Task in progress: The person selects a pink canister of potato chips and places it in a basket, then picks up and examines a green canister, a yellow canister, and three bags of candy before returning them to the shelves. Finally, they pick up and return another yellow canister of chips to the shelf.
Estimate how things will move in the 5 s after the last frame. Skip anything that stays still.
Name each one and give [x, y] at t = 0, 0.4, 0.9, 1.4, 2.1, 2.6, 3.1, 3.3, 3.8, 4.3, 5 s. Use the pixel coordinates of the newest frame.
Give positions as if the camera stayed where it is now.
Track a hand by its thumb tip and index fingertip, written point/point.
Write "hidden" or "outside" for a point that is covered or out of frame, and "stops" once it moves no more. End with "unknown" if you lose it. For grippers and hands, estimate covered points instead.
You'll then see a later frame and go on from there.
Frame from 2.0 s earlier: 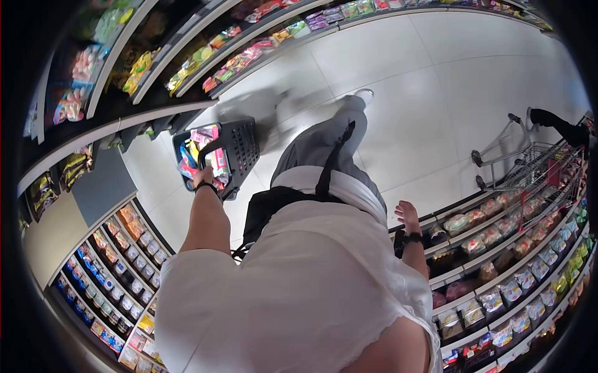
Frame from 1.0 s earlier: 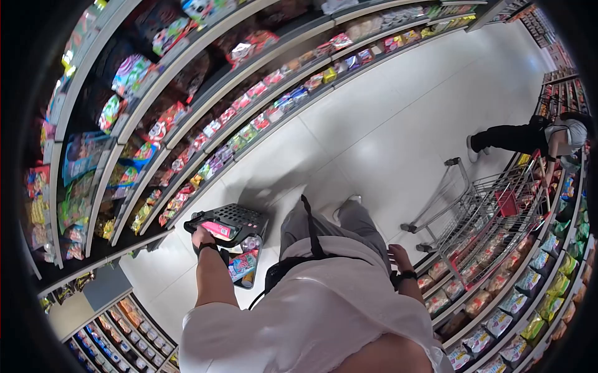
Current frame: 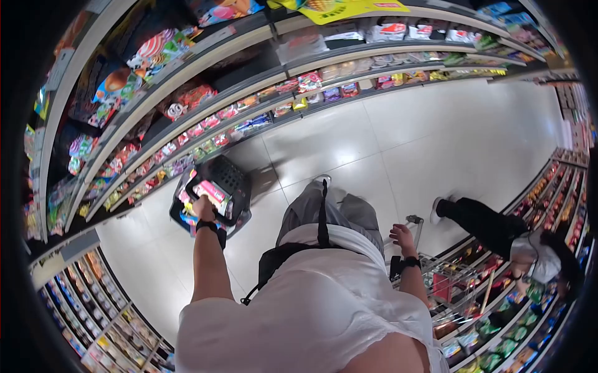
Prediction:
black shopping basket: [212, 199] [234, 192] [293, 191] [347, 172] [422, 116] [468, 105] [488, 94] [489, 92] [507, 91] [530, 102] [515, 105]
pink Lay's chip canister: [214, 194] [214, 194] [214, 194] [214, 194] [214, 194] [214, 194] [214, 194] [214, 194] [214, 194] [214, 194] [512, 99]
left hand: [205, 193]/[207, 199] [244, 197]/[242, 201] [309, 192]/[301, 200] [362, 156]/[355, 161] [436, 94]/[431, 98] [482, 95]/[482, 99] [501, 94]/[501, 97] [503, 96]/[501, 96] [522, 102]/[517, 101] [538, 106]/[535, 107] [520, 113]/[514, 109]
right hand: [394, 228]/[393, 225] [411, 204]/[408, 202] [449, 190]/[446, 188] [469, 192]/[465, 193] [513, 144]/[510, 146] [523, 137]/[520, 138] [530, 142]/[527, 144] [532, 129]/[529, 131] [536, 95]/[533, 95] [541, 106]/[539, 106] [545, 116]/[543, 115]

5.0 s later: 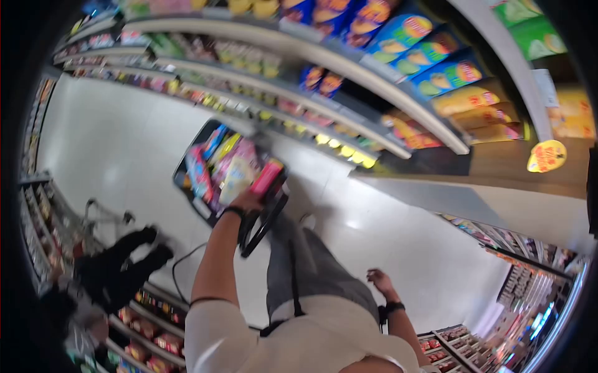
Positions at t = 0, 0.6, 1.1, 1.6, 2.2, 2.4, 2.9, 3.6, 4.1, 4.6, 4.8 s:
pink Lay's chip canister: [266, 178] [263, 186] [243, 103] [356, 30] hidden hidden hidden hidden hidden hidden hidden
left hand: [261, 210]/[260, 198] [254, 196]/[256, 197] [295, 218]/[265, 160] [481, 138]/[445, 61] unknown
right hand: [369, 276]/[367, 272] [361, 267]/[362, 262] [369, 224]/[365, 211] [435, 202]/[451, 116] unknown

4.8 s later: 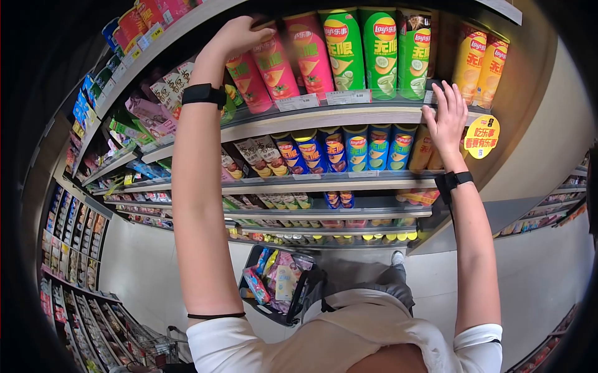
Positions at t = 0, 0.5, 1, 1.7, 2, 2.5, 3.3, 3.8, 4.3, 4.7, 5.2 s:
pink Lay's chip canister: [276, 66] [261, 61] stops
pink Lay's chip canister: [311, 56] [313, 61] [298, 46] stops
green Lay's chip canister: [344, 52] [344, 52] [348, 53] [327, 40] stops
green Lay's chip canister: [381, 53] [381, 53] [381, 53] [386, 54] [375, 55] [367, 28] stops
green Lay's chip canister with dark top: [415, 55] [415, 55] [415, 55] [415, 55] [415, 55] [417, 53] [493, 77] stops
yellow Lay's chip canister: [432, 43] [432, 43] [432, 43] [432, 43] [432, 43] [432, 43] [425, 47] [438, 57] [436, 54] [431, 52] [428, 67]
left hand: [281, 33]/[266, 29] [312, 28]/[292, 30] [344, 27]/[331, 2] [400, 32]/[374, 0] [385, 30]/[373, 7] [416, 39]/[406, 10] [441, 18]/outside [462, 33]/[445, 11] [459, 33]/[447, 9] [456, 34]/[443, 11] [481, 46]/[478, 27]

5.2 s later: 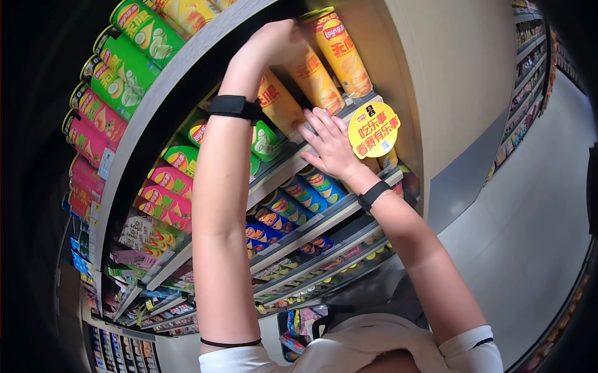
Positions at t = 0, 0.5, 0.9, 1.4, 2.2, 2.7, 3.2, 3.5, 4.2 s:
yellow Lay's chip canister: [314, 79] [301, 89] stops
yellow Lay's chip canister: [342, 54] [348, 57] [328, 67] stops
left hand: [305, 45]/[294, 27] [346, 26]/[324, 11] [328, 37]/[311, 23] [325, 20]/[320, 21] [308, 37]/[289, 26] [253, 196]/[239, 176] [253, 193]/[241, 179] [253, 194]/[241, 180] [281, 209]/[264, 185]
right hand: [303, 154]/[300, 125] [306, 156]/[299, 126] [304, 156]/[302, 129] [306, 157]/[300, 126] [305, 155]/[299, 127] [302, 154]/[295, 127] [302, 153]/[295, 127] [302, 153]/[294, 127] [299, 228]/[285, 198]

